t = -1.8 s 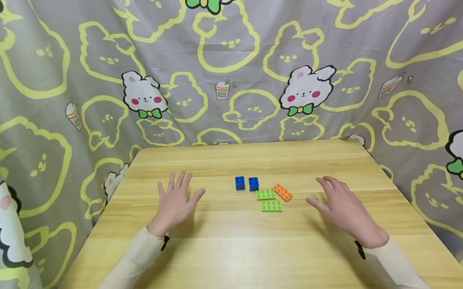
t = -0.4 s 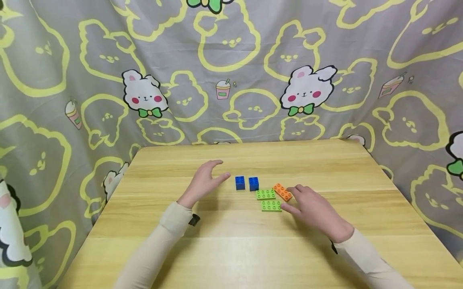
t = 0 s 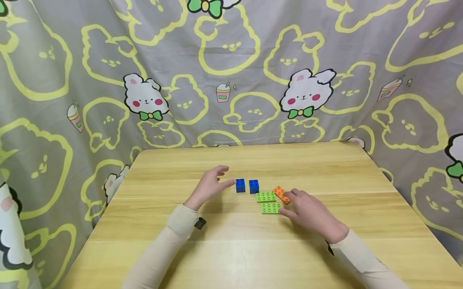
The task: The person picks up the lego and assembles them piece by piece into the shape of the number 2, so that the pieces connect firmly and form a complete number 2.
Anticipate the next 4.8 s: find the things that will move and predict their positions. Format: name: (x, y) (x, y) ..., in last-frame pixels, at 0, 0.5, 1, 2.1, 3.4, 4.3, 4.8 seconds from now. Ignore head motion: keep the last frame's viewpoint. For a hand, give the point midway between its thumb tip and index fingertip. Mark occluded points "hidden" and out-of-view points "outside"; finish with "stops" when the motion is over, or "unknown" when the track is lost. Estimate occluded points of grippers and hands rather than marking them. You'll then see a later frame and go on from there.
blue square lego brick: (240, 185) (240, 185) (240, 185) (241, 186) (245, 195) (252, 202) (254, 205)
light green flat lego plate: (271, 208) (271, 208) (271, 208) (263, 210) stops
left hand: (232, 175) (235, 178) (239, 182) (240, 185) (243, 195) (251, 202) (254, 205)
right hand: (284, 206) (278, 209) (277, 213) (268, 212) (266, 211) stops

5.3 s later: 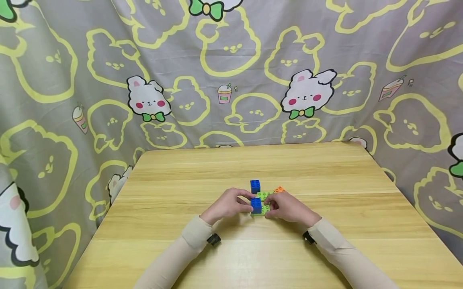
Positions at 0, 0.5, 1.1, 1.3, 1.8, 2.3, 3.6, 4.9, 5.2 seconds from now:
right hand: (266, 213) (266, 213) (266, 213) (266, 212) (265, 213) (265, 212) (256, 206) stops

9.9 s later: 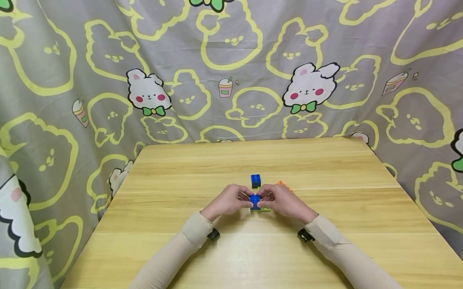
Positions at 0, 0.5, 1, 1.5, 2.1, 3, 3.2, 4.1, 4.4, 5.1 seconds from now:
right hand: (258, 203) (257, 204) (258, 201) (264, 194) (273, 186) (283, 183) (284, 184) (284, 191) stops

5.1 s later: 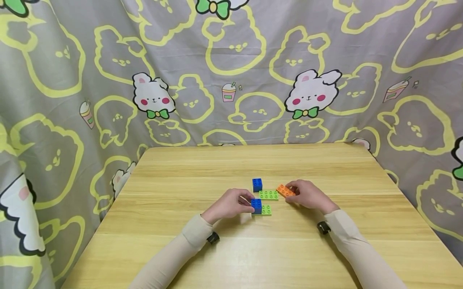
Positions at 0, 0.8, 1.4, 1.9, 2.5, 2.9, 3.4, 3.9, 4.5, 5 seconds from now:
orange flat lego plate: (286, 191) (285, 188) (283, 186) (281, 186) (279, 186) (278, 187) (274, 188) (271, 190) (267, 193) (264, 197)
right hand: (287, 194) (286, 191) (286, 189) (283, 189) (281, 189) (280, 189) (277, 191) (273, 194) (269, 197) (266, 200)

